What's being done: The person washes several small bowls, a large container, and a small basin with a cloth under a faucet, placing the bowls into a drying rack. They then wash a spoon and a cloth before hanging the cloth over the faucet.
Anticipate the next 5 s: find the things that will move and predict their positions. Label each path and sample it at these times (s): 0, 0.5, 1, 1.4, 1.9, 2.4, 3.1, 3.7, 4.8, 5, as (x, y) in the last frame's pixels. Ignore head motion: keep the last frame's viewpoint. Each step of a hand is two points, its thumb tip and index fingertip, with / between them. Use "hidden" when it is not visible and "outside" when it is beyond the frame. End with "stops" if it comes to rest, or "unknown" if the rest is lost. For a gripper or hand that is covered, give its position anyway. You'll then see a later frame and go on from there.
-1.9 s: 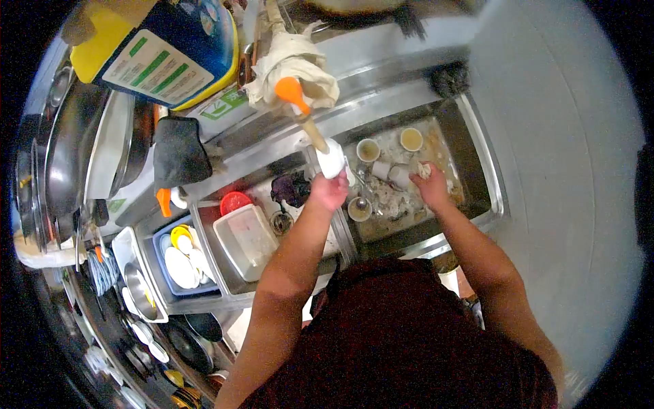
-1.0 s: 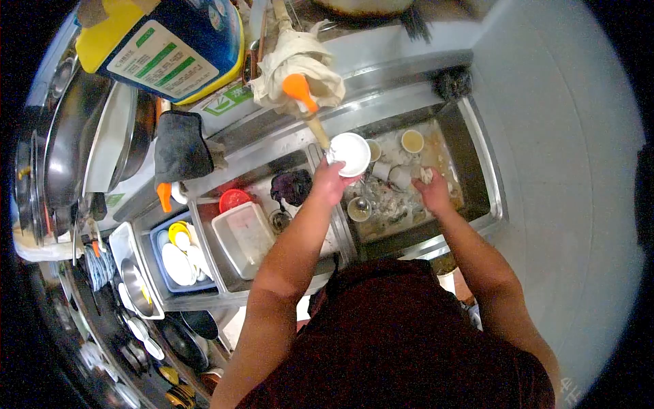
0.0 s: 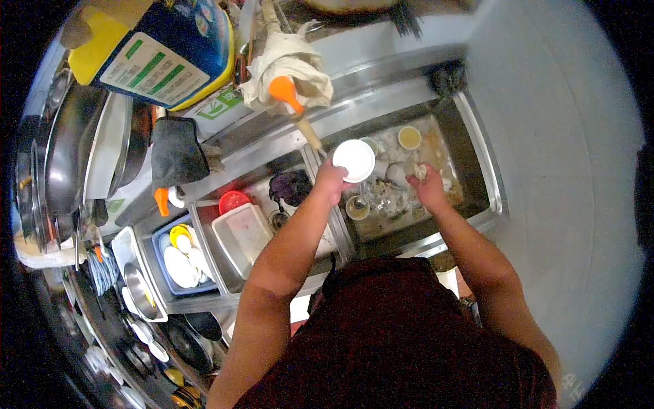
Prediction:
small white bowl with blue pattern: (354, 161) (328, 160) (346, 160) (358, 165) (205, 235) (200, 247) (188, 233) stops
small white bowl with blue pattern: (358, 208) (358, 208) (358, 208) (358, 208) hidden hidden hidden hidden (334, 163) (313, 161)
beige dishcloth: (420, 172) (420, 173) (420, 174) (417, 178) (388, 189) (388, 201) (355, 208) (416, 203) (380, 164) (345, 147)
left hand: (346, 170)/(339, 154) (314, 171)/(313, 147) (341, 168)/(338, 159) (339, 179)/(339, 156) (206, 252)/(196, 250) (194, 251)/(197, 250) (198, 238)/(198, 236) (364, 226)/(363, 222) (336, 169)/(338, 161) (315, 165)/(318, 155)
right hand: (408, 177)/(416, 168) (409, 179)/(417, 168) (409, 181)/(415, 171) (405, 185)/(412, 174) (382, 198)/(385, 187) (384, 207)/(385, 196) (350, 218)/(353, 206) (408, 209)/(411, 201) (376, 156)/(377, 149) (339, 140)/(339, 133)

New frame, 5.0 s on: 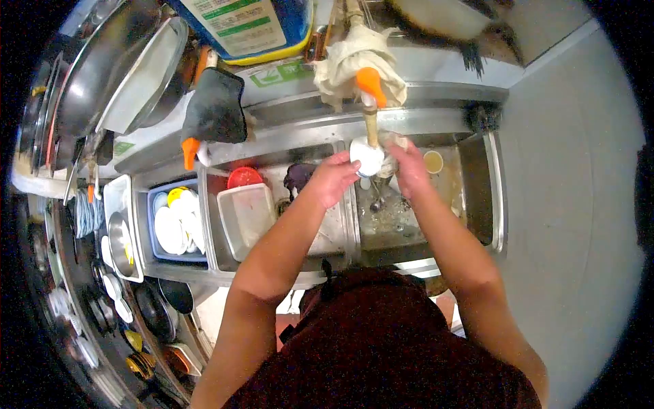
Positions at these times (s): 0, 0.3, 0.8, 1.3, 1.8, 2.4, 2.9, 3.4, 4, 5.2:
small white bowl with blue pattern: (367, 156) (360, 164) (362, 164) (363, 165) (365, 166) (360, 166) (357, 167) (363, 168) (366, 157) (370, 161)
beige dishcloth: (390, 153) (357, 134) (364, 141) (371, 148) (377, 154) (357, 165) (364, 179) (371, 180) (368, 178) (390, 176)
left hand: (359, 162)/(362, 153) (356, 170)/(361, 157) (356, 158)/(360, 150) (349, 153)/(360, 149) (354, 147)/(374, 150) (351, 142)/(361, 144) (357, 149)/(364, 148) (366, 150)/(374, 149) (370, 145)/(373, 143) (361, 144)/(369, 135)
right hand: (389, 145)/(387, 138) (351, 141)/(352, 134) (360, 142)/(362, 139) (364, 141)/(366, 139) (386, 128)/(374, 132) (359, 182)/(354, 164) (365, 188)/(357, 176) (375, 189)/(364, 173) (377, 186)/(367, 167) (388, 159)/(376, 150)

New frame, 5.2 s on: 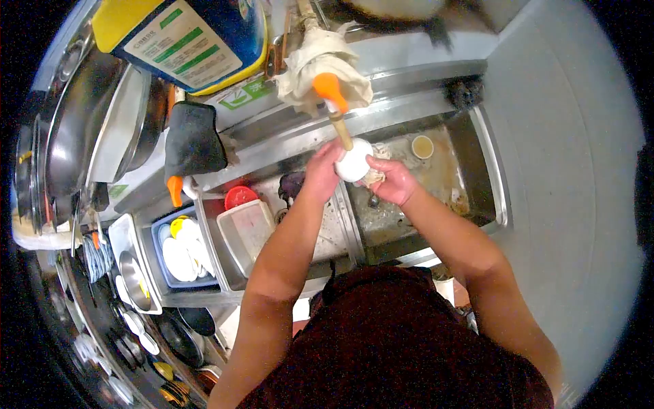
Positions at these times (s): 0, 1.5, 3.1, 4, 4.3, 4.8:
small white bowl with blue pattern: (379, 154) (379, 154) (379, 154) (371, 159) (381, 180) (368, 173)
beige dishcloth: (374, 175) (429, 171) (409, 202) (475, 218) (449, 202) (321, 168)
left hand: (340, 147)/(347, 136) (351, 176)/(349, 167) (206, 249)/(202, 250) (374, 179)/(370, 172) (376, 184)/(373, 185) (339, 172)/(341, 162)
right hand: (368, 158)/(356, 150) (417, 176)/(423, 166) (399, 212)/(402, 203) (480, 215)/(476, 213) (454, 191)/(448, 193) (324, 167)/(322, 159)

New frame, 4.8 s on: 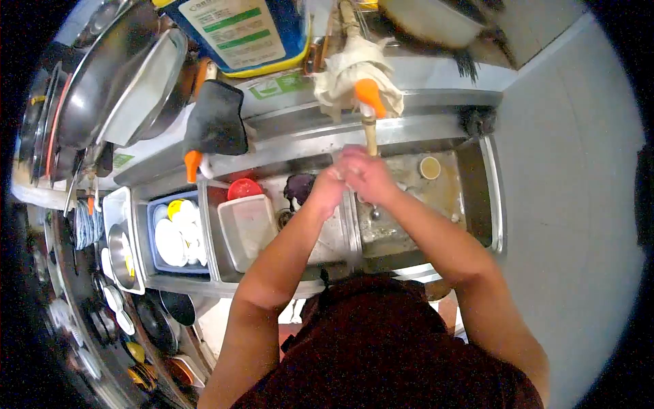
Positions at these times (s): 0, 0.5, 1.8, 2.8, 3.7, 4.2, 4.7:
small white bowl with blue pattern: (380, 183) (366, 168) (360, 167) (370, 160) (372, 171) (382, 177) (373, 168)
beige dishcloth: (341, 170) hidden (381, 157) (363, 174) hidden hidden (386, 185)
left hand: (358, 177)/(361, 167) (365, 185)/(370, 176) (335, 150)/(353, 147) (365, 156)/(371, 156) (367, 154)/(370, 153) (381, 155)/(373, 147) (361, 152)/(369, 147)
right hand: (345, 169)/(343, 162) (357, 149)/(359, 148) (369, 147)/(364, 150) (362, 190)/(357, 178) (374, 194)/(366, 183) (369, 186)/(367, 176) (383, 166)/(372, 161)

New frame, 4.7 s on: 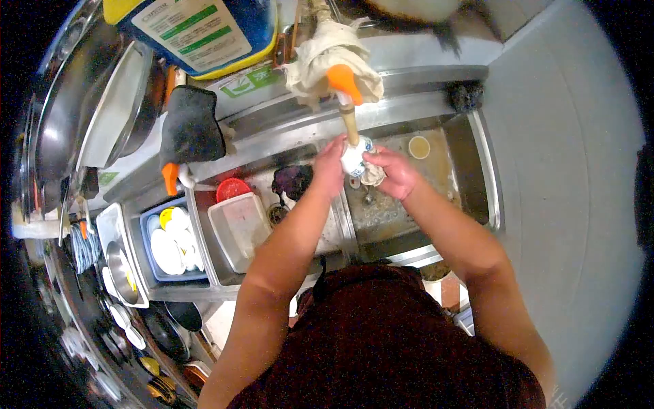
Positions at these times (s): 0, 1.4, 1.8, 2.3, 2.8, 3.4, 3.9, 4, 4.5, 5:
small white bowl with blue pattern: (357, 156) (360, 158) (316, 179) (186, 260) (181, 262) hidden hidden hidden hidden hidden
small white bowl: (419, 147) (419, 147) (419, 147) (419, 147) (419, 147) (419, 147) (423, 163) (434, 165) (339, 159) hidden
beige dishcloth: (373, 173) (418, 172) (403, 182) (410, 196) (395, 206) (449, 221) (463, 226) (458, 219) hidden hidden
left hand: (343, 141)/(352, 134) (356, 166)/(352, 153) (308, 183)/(307, 162) (190, 261)/(193, 260) (193, 239)/(189, 238) (410, 186)/(408, 179) (419, 165)/(416, 162) (425, 166)/(421, 165) (342, 165)/(342, 156) (341, 170)/(343, 160)
right hand: (367, 154)/(356, 149) (412, 178)/(414, 166) (403, 191)/(403, 181) (410, 203)/(409, 197) (394, 213)/(393, 203) (444, 216)/(444, 211) (462, 222)/(461, 221) (460, 214)/(458, 211) (344, 152)/(341, 141) (323, 147)/(326, 142)

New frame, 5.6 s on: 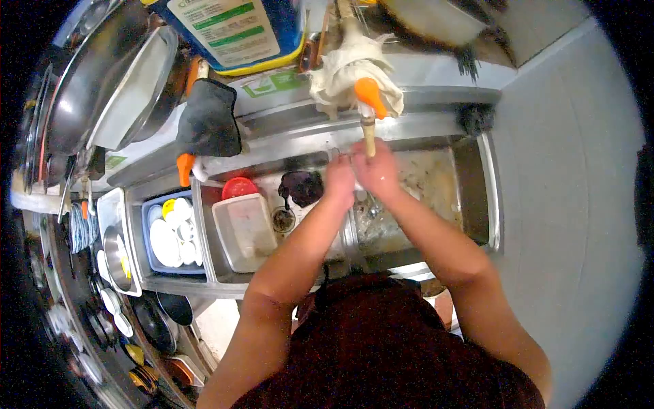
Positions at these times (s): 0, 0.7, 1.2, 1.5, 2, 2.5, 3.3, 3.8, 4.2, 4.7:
small white bowl: hidden (356, 175) (365, 173) (365, 178) (369, 172) (374, 165) (363, 176) (268, 186) (185, 250) hidden
beige dishcloth: hidden (363, 173) (368, 175) (371, 177) (377, 182) (383, 188) (403, 198) (406, 227) (393, 228) (393, 229)
left hand: (345, 155)/(354, 151) (358, 150)/(369, 156) (361, 156)/(365, 153) (372, 163)/(376, 163) (387, 167)/(387, 157) (359, 150)/(366, 142) (357, 175)/(366, 160) (268, 190)/(253, 181) (186, 251)/(190, 251) (173, 238)/(171, 242)
right hand: (356, 153)/(360, 146) (366, 196)/(357, 185) (363, 189)/(357, 179) (371, 199)/(364, 190) (371, 187)/(367, 172) (381, 169)/(372, 157) (399, 207)/(401, 193) (403, 234)/(406, 225) (394, 235)/(396, 226) (392, 237)/(395, 227)

